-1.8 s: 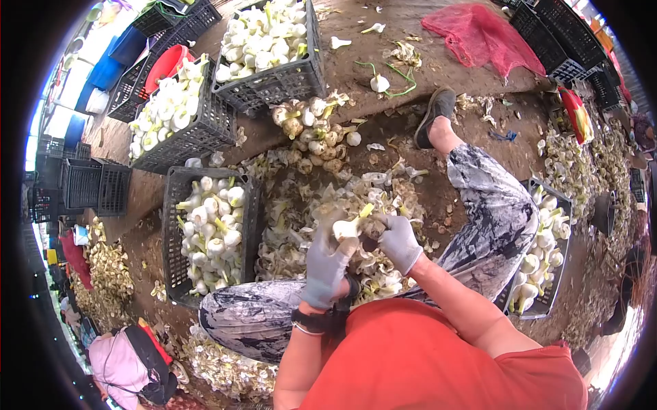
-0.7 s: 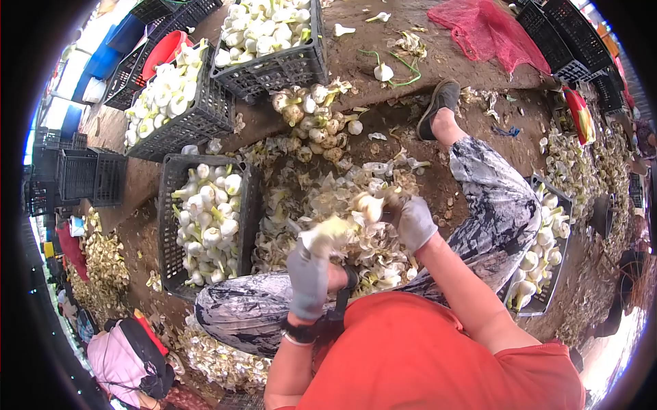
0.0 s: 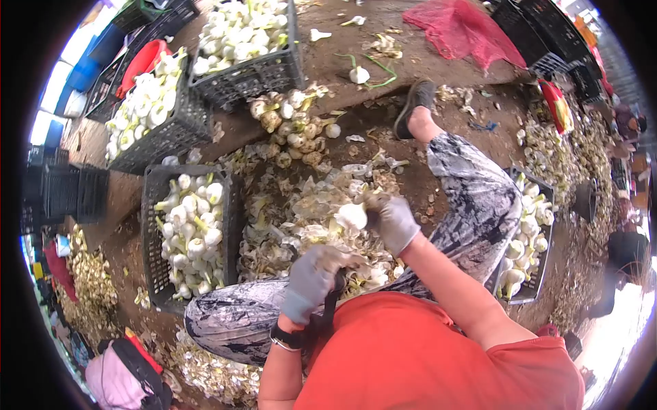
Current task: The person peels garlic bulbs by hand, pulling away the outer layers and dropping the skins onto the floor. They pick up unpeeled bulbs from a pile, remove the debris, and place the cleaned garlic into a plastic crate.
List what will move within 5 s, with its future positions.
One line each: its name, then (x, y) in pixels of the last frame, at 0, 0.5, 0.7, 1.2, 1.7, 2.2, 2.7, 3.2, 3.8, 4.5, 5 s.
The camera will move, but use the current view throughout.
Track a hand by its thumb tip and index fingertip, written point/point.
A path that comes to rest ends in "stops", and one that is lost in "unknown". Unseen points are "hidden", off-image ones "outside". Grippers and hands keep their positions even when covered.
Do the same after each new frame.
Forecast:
garlic bulb with green stem: (351, 216) (547, 206) hidden hidden hidden hidden hidden hidden hidden hidden hidden
small white garlic bulb: (333, 130) (333, 130) (333, 130) (331, 128) (346, 151) (185, 235) hidden hidden hidden hidden hidden
garlic bulb with green stem: hidden hidden hidden hidden hidden (308, 149) (295, 167) (305, 210) (318, 256) (350, 207) (332, 222)
left hand: (344, 263)/(343, 262) (341, 244)/(342, 238) (340, 238)/(334, 243) (340, 216)/(333, 207) (339, 208)/(333, 200) (197, 217)/(175, 210) (300, 192)/(273, 172) (322, 213)/(295, 190) (301, 234)/(339, 250) (329, 268)/(319, 253) (343, 235)/(326, 204)
right hand: (365, 199)/(357, 204) (560, 210)/(559, 202) (555, 211)/(551, 200) (342, 126)/(334, 120) (349, 136)/(347, 128) (305, 160)/(301, 148) (306, 163)/(297, 159) (319, 197)/(315, 197) (331, 234)/(326, 223) (363, 194)/(361, 191) (344, 210)/(340, 211)

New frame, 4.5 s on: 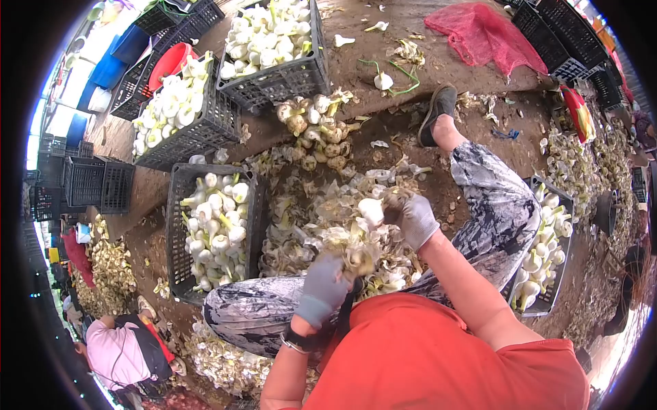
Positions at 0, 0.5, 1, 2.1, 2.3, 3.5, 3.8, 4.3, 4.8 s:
garlic bulb with green stem: (371, 211) (352, 225) (345, 232) (375, 226) (378, 237) hidden hidden hidden hidden
garlic bulb with green stem: hidden hidden hidden hidden hidden hidden (353, 174) (347, 216) (349, 229)
left hand: (347, 269)/(339, 254) (362, 238)/(347, 207) (341, 234)/(342, 216) (339, 262)/(343, 258) (375, 264)/(375, 258) (347, 213)/(348, 212) (343, 213)/(343, 209) (354, 223)/(334, 197) (356, 232)/(344, 208)
right hand: (383, 199)/(382, 196) (364, 214)/(361, 214) (360, 222)/(355, 218) (390, 207)/(384, 208) (402, 210)/(396, 205) (335, 172)/(332, 169) (357, 170)/(353, 162) (355, 201)/(354, 201) (360, 221)/(358, 218)

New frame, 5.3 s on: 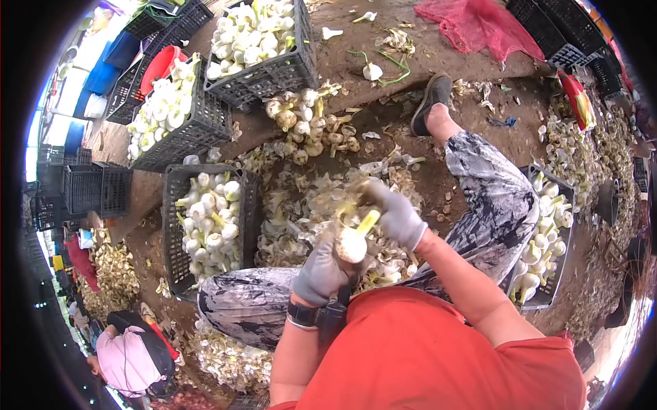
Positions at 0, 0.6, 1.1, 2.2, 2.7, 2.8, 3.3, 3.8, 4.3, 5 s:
garlic bulb with green stem: (351, 245) (380, 203) (382, 211) (547, 209) hidden hidden hidden hidden hidden hidden
small garlic bulb with dry stem: (352, 145) (352, 145) (352, 145) (352, 145) (352, 145) (352, 145) (343, 207) (335, 218) (340, 245) (360, 223)
left hand: (334, 225)/(364, 231) (357, 265)/(346, 254) (363, 274)/(368, 267) (359, 228)/(353, 227) (356, 209)/(351, 202) (351, 207)/(347, 201) (342, 205)/(320, 182) (327, 217)/(326, 200) (324, 223)/(349, 233) (364, 265)/(349, 225)
right hand: (364, 215)/(355, 196) (393, 191)/(387, 187) (392, 197)/(375, 197) (562, 215)/(560, 209) (370, 134)/(363, 132) (352, 149)/(350, 142) (340, 190)/(339, 186) (342, 207)/(337, 205) (351, 228)/(336, 217) (374, 220)/(364, 205)

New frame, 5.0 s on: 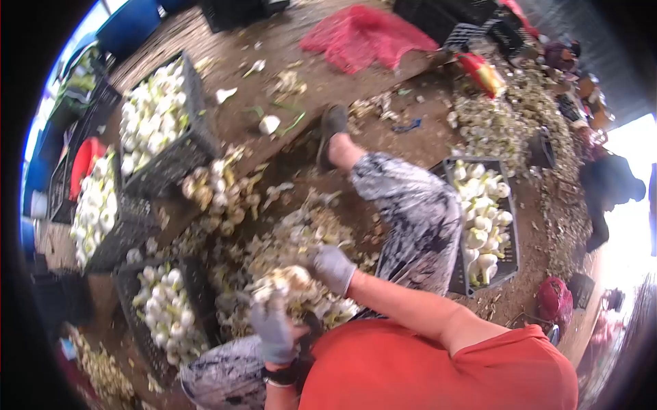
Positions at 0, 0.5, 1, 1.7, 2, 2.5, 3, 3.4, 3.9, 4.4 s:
small garlic bulb with dry stem: (295, 278) (311, 247) (280, 281) (293, 290) (301, 254) (274, 275) (246, 156) (250, 140) stops
small garlic bulb with dry stem: hidden hidden hidden hidden hidden hidden hidden (257, 175) (257, 260) (252, 288)
left hand: (308, 317)/(278, 289) (281, 322)/(283, 315) (278, 299)/(275, 283) (279, 306)/(274, 298) (302, 313)/(295, 313) (263, 295)/(256, 285) (272, 271)/(268, 263) (275, 267)/(270, 260) (265, 265)/(241, 253) (257, 295)/(239, 269)
right hand: (303, 273)/(289, 263) (311, 233)/(299, 237) (280, 286)/(274, 273) (283, 275)/(282, 272) (304, 240)/(298, 240) (274, 279)/(268, 268) (247, 152)/(247, 149) (260, 175)/(255, 168) (256, 250)/(254, 244) (271, 276)/(259, 271)

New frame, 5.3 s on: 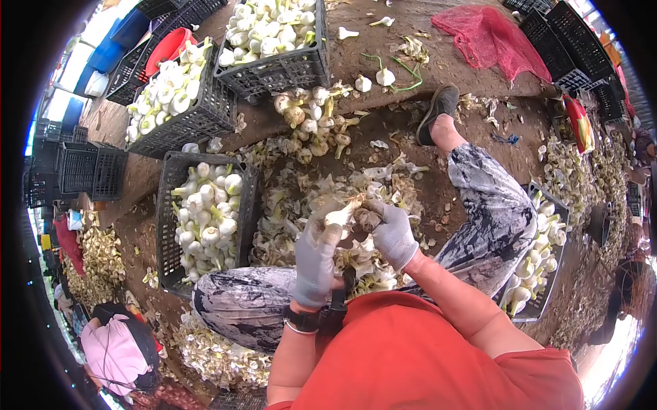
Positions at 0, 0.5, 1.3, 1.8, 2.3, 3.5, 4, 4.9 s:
small garlic bulb with dry stem: (337, 220) (337, 231) (373, 213) (361, 216) (367, 63) (368, 73) stops
garlic bulb with green stem: (342, 140) (342, 140) (342, 140) (342, 140) (342, 140) (346, 213) (343, 228) (346, 242)
left hand: (340, 229)/(337, 208) (320, 219)/(343, 217) (339, 240)/(341, 240) (358, 241)/(349, 225) (346, 211)/(337, 202) (354, 220)/(338, 190) (339, 224)/(346, 210) (333, 224)/(336, 224)
right hand: (358, 211)/(356, 213) (362, 227)/(356, 221) (385, 199)/(381, 201) (373, 201)/(370, 196) (375, 61)/(373, 59) (345, 201)/(350, 204) (356, 221)/(348, 218) (357, 227)/(352, 213)

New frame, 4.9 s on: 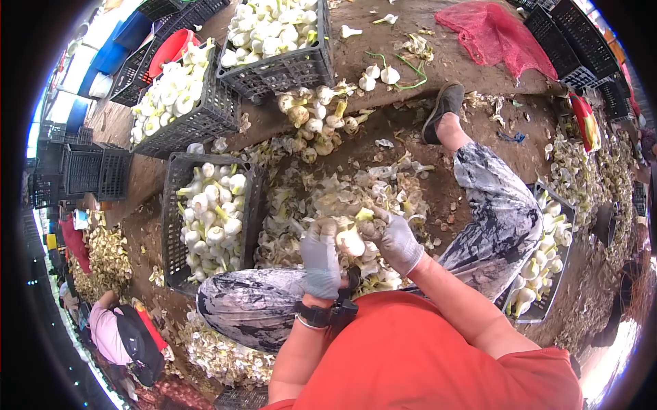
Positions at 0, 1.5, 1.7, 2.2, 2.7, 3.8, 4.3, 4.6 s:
garlic bulb with green stem: (350, 242) (367, 219) (369, 223) (338, 220) (330, 227) (327, 229) (314, 232) (315, 227)
left hand: (336, 225)/(340, 224) (342, 243)/(328, 216) (363, 251)/(359, 227) (329, 225)/(325, 210) (323, 228)/(328, 218) (324, 240)/(326, 233) (304, 241)/(307, 229) (290, 232)/(300, 217)
right hand: (360, 227)/(356, 213) (377, 198)/(371, 206) (373, 202)/(377, 212) (358, 218)/(354, 238) (362, 242)/(355, 241) (370, 237)/(370, 234) (336, 234)/(331, 241) (345, 236)/(332, 212)

